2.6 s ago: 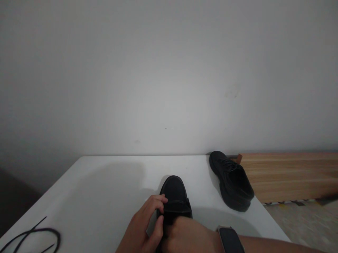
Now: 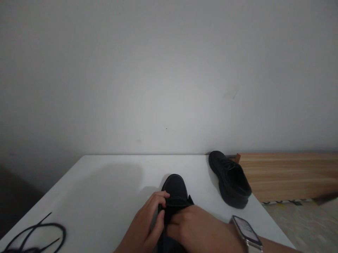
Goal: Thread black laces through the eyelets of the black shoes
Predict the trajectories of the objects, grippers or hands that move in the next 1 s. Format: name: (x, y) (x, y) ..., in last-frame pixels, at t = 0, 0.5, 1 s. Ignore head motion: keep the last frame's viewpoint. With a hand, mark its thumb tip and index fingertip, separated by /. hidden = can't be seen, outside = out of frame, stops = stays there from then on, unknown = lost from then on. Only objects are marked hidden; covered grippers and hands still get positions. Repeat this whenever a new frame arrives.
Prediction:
right hand: (172, 239)/(173, 240) outside/(166, 248) unknown

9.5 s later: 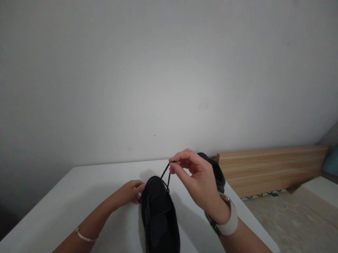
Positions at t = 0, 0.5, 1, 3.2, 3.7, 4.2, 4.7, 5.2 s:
black shoelace: (164, 176) (162, 174) (163, 172) (147, 169) (158, 165) (170, 145) (160, 191) (158, 190)
left hand: (148, 186)/(147, 190) (150, 176)/(149, 176) (158, 181)/(157, 177) (168, 207)/(167, 184) (158, 182)/(155, 178) (174, 151)/(177, 160) (84, 148)/(95, 152) (69, 176)/(78, 179)
right hand: (172, 165)/(171, 163) (170, 160)/(167, 161) (171, 155)/(165, 157) (160, 137)/(146, 141) (167, 127)/(161, 126) (179, 130)/(179, 127) (240, 146)/(240, 147) (235, 170)/(235, 170)

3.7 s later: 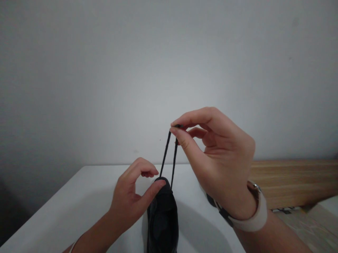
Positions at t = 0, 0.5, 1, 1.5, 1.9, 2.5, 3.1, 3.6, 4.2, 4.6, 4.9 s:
black shoelace: (169, 157) (177, 144) (166, 187) (163, 190) (162, 193) (164, 193) (164, 193) (165, 193) (171, 193) stops
left hand: (164, 180)/(161, 176) (180, 150)/(182, 159) (104, 146)/(112, 150) (85, 171)/(92, 175) (132, 193)/(134, 195) (145, 200)/(149, 205) (148, 196)/(154, 201) (149, 199)/(154, 205) (158, 203)/(162, 195) (153, 200)/(161, 202) (158, 193)/(165, 196)
right hand: (176, 129)/(173, 127) (185, 131)/(185, 129) (240, 151)/(240, 152) (239, 177)/(238, 177) (193, 189)/(188, 187) (178, 194)/(174, 198) (180, 196)/(173, 199) (181, 200)/(172, 199) (175, 194)/(171, 189) (176, 197)/(166, 198) (171, 191)/(164, 191)

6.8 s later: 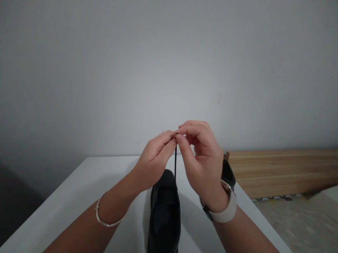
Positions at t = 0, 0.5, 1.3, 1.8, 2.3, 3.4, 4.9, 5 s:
black shoelace: (175, 167) (168, 154) (169, 186) (166, 188) stops
left hand: (178, 139)/(181, 150) (168, 150)/(172, 149) (130, 155)/(129, 163) (123, 175)/(127, 175) (147, 194)/(155, 193) (155, 193)/(160, 194) (149, 162)/(151, 164) (140, 158)/(141, 161)
right hand: (181, 135)/(176, 135) (166, 160)/(172, 148) (220, 157)/(219, 159) (222, 173)/(220, 173) (182, 194)/(180, 197) (182, 193)/(178, 197) (197, 163)/(192, 167) (211, 160)/(206, 164)

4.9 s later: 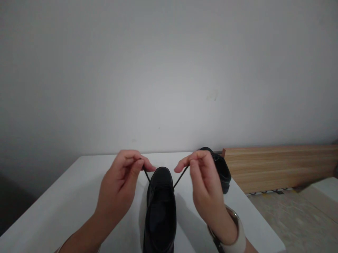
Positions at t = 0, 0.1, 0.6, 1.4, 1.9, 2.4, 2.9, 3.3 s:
black shoelace: (162, 188) (160, 188) (163, 189) (162, 188) (162, 188) (164, 193) (165, 181) (161, 190)
left hand: (143, 160)/(145, 162) (134, 157)/(134, 159) (152, 197)/(148, 209) (156, 202)/(149, 221) (153, 197)/(152, 211) (165, 194)/(162, 211) (161, 190)/(164, 190) (142, 175)/(146, 172)
right hand: (193, 160)/(187, 165) (207, 157)/(202, 161) (176, 194)/(181, 205) (178, 203)/(186, 214) (175, 195)/(179, 210) (164, 200)/(162, 211) (180, 184)/(174, 183) (197, 176)/(193, 166)

